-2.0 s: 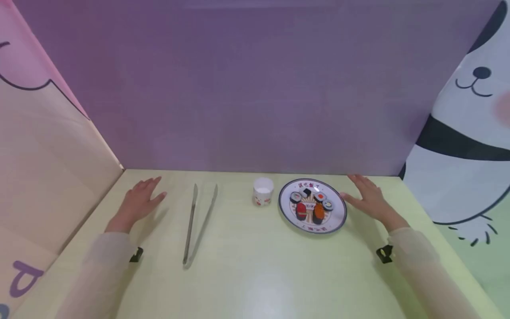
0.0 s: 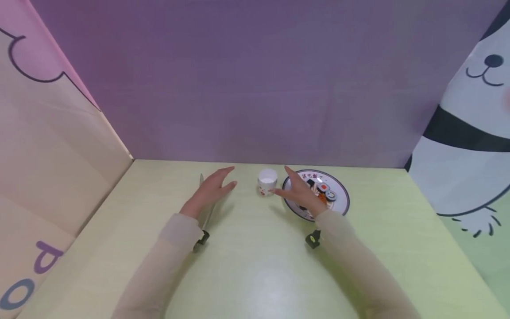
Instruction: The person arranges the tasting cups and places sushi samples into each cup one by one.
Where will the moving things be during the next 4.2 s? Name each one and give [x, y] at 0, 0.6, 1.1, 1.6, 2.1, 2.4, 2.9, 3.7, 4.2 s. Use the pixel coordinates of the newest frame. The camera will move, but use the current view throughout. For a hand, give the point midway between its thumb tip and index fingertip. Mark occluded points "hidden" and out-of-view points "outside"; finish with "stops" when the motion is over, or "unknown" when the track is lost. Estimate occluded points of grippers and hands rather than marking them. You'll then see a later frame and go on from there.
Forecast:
left hand: [236, 175] [248, 174] [256, 177] [260, 181] [259, 180] [261, 176] [266, 185] stops
right hand: [281, 177] [272, 179] [269, 180] [268, 184] stops

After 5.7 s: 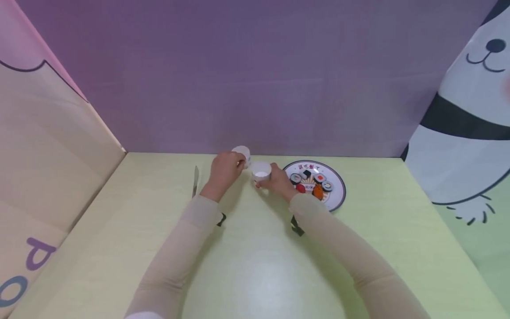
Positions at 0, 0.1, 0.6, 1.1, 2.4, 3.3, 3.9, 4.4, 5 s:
white paper tasting cup: [241, 157] [239, 159] [242, 174] [243, 175] hidden hidden hidden hidden hidden
white paper tasting cup: hidden hidden hidden hidden hidden hidden [258, 162] [252, 169] [242, 178]
left hand: [245, 161] [242, 163] [240, 177] [248, 177] [262, 178] [259, 175] [259, 169] [251, 173] [244, 183]

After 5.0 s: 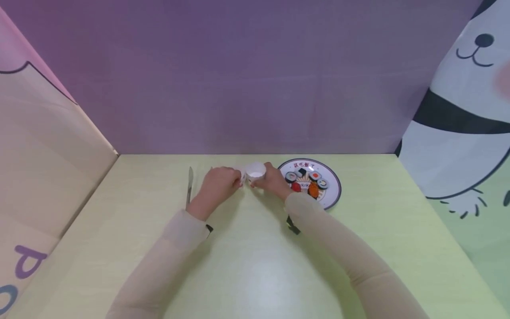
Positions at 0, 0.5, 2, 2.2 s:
white paper tasting cup: [237, 178] [235, 190] [235, 195] [235, 195]
left hand: [239, 183] [237, 193] [250, 179] unknown

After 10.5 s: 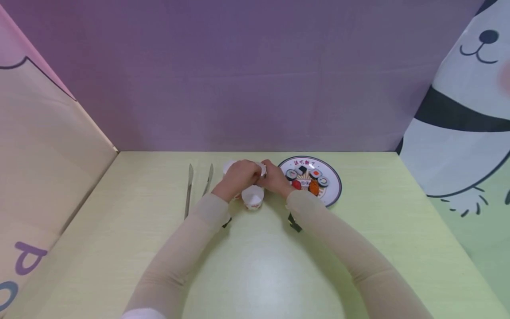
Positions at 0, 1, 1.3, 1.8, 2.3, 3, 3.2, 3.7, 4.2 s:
white paper tasting cup: [259, 168] [250, 164] [245, 169] [238, 178] [234, 189] [235, 205] stops
left hand: [257, 178] [250, 169] [246, 174] [241, 186] [238, 198] [239, 210] [239, 210] [239, 210] [243, 196]

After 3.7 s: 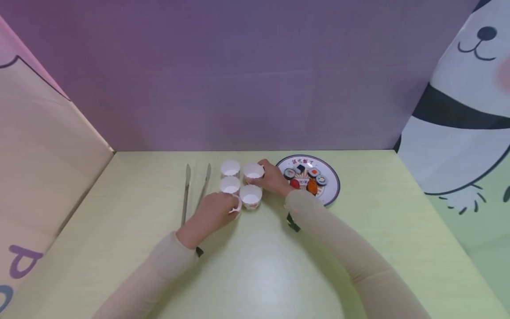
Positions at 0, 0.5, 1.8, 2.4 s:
left hand: [238, 211] [241, 196] [256, 177] unknown

